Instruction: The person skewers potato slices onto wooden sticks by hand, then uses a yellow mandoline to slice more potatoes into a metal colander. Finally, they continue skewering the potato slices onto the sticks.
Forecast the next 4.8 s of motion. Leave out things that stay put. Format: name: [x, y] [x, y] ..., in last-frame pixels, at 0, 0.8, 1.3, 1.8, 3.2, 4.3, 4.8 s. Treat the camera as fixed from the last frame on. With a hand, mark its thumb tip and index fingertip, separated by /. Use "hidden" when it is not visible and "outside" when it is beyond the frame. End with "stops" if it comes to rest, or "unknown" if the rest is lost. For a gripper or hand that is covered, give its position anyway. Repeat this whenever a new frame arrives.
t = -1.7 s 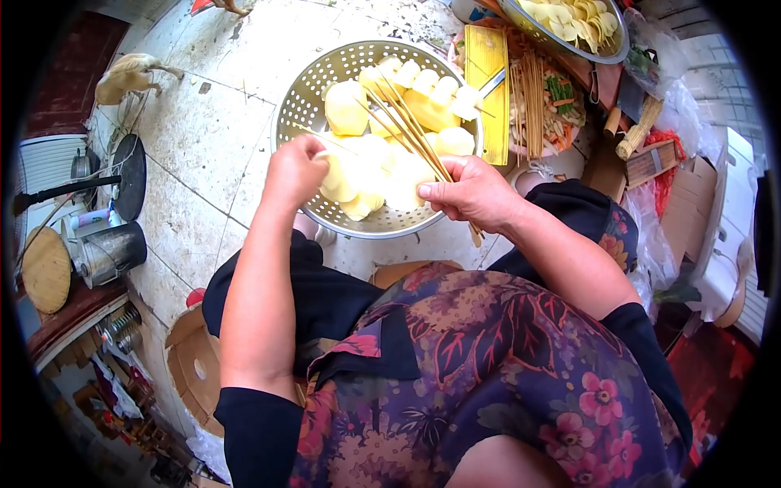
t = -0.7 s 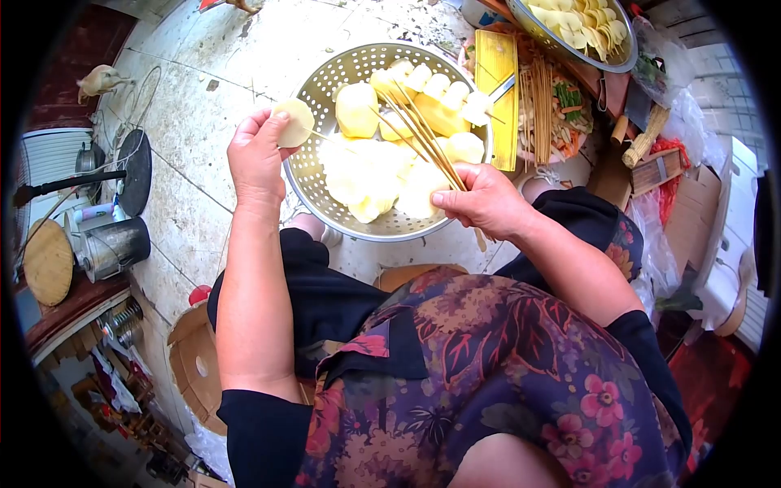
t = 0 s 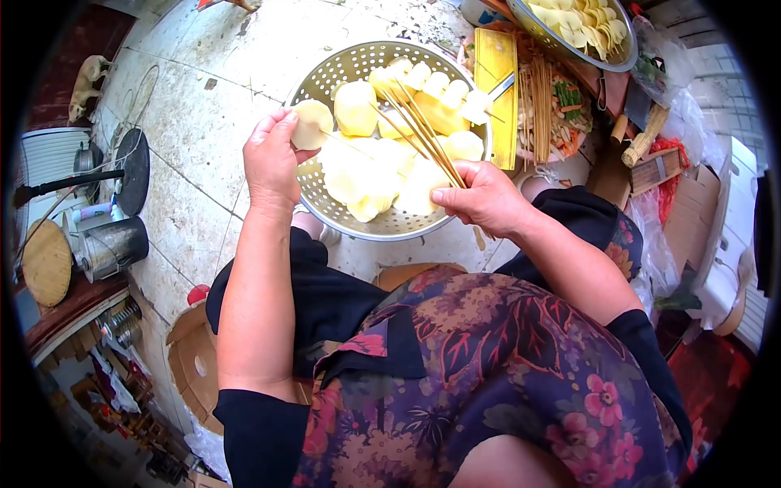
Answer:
bundle of wooden skewers: [430, 145] [428, 142] [439, 135] [433, 142] [428, 143] [438, 139] [467, 121]
wooden skewer with potato slices: [376, 159] [378, 149] [384, 142] [378, 156] [371, 157] [382, 154] [408, 119]
round potato slice: [310, 124] [354, 139] [359, 130] [355, 143] [352, 143] [361, 136] [390, 102]
round potato slice: hidden hidden hidden [333, 148] [310, 120] [329, 121] [366, 83]
left hand: [290, 115]/[295, 111] [340, 125]/[344, 130] [337, 152]/[327, 144] [329, 160]/[324, 158] [290, 110]/[297, 106] [312, 109]/[324, 110] [402, 171]/[401, 168]
right hand: [431, 196]/[433, 198] [429, 194]/[427, 195] [432, 181]/[435, 184] [435, 193]/[438, 197] [432, 194]/[430, 193] [437, 188]/[437, 190] [460, 164]/[458, 165]

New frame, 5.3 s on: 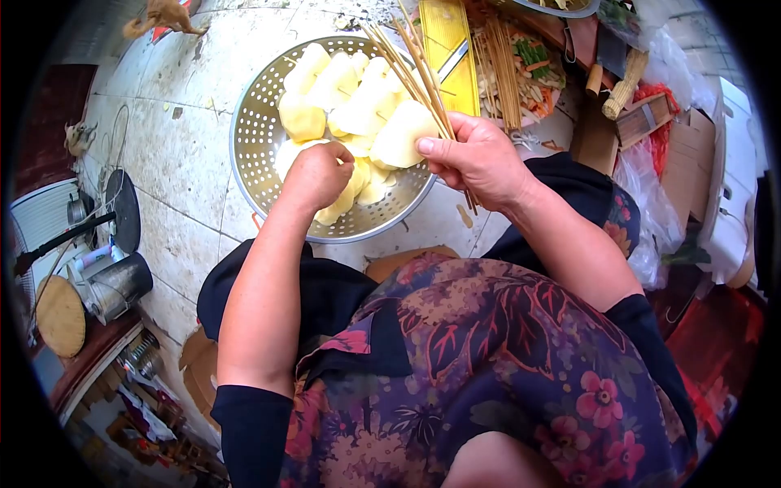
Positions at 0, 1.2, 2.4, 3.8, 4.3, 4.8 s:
bundle of wooden skewers: hidden [418, 87] [374, 119] stops
wooden skewer with potato slices: hidden [350, 96] [318, 146] [323, 145] [326, 137] [325, 133]
round potato slice: hidden [325, 77] [294, 135] [298, 130] [312, 124] [311, 121]
round potato slice: hidden [297, 61] [268, 123] [278, 118] [292, 113] [289, 110]
small potato slice: hidden hidden [242, 115] [269, 110] [274, 105] [271, 100]
left hand: [347, 166]/[344, 164] [355, 136]/[362, 122] [229, 117]/[229, 110] [256, 107]/[266, 101] [304, 116]/[309, 104] [324, 125]/[313, 99]

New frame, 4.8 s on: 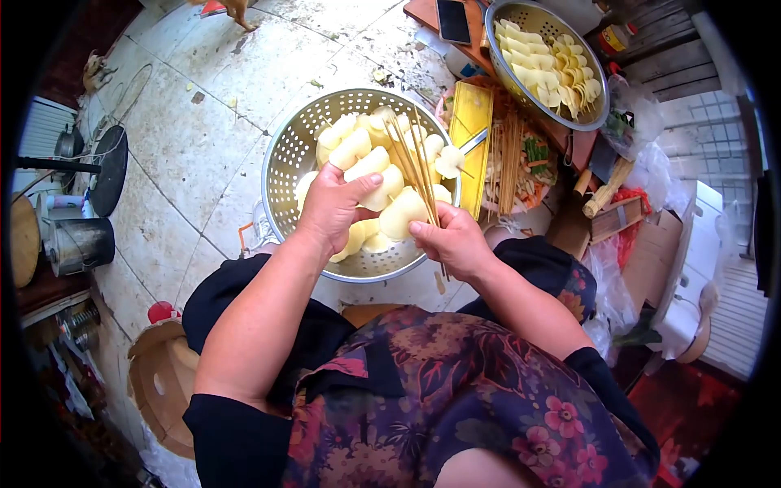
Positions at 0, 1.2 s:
bundle of wooden skewers: [419, 181] [471, 130]
wooden skewer with potato slices: [376, 181] [417, 133]
round potato slice: [367, 166] [416, 132]
round potato slice: [350, 149] [398, 122]
small potato slice: [337, 133] [382, 115]
left hand: [382, 175]/[371, 147] [311, 178]/[305, 161]
right hand: [410, 224]/[408, 222] [460, 162]/[465, 161]

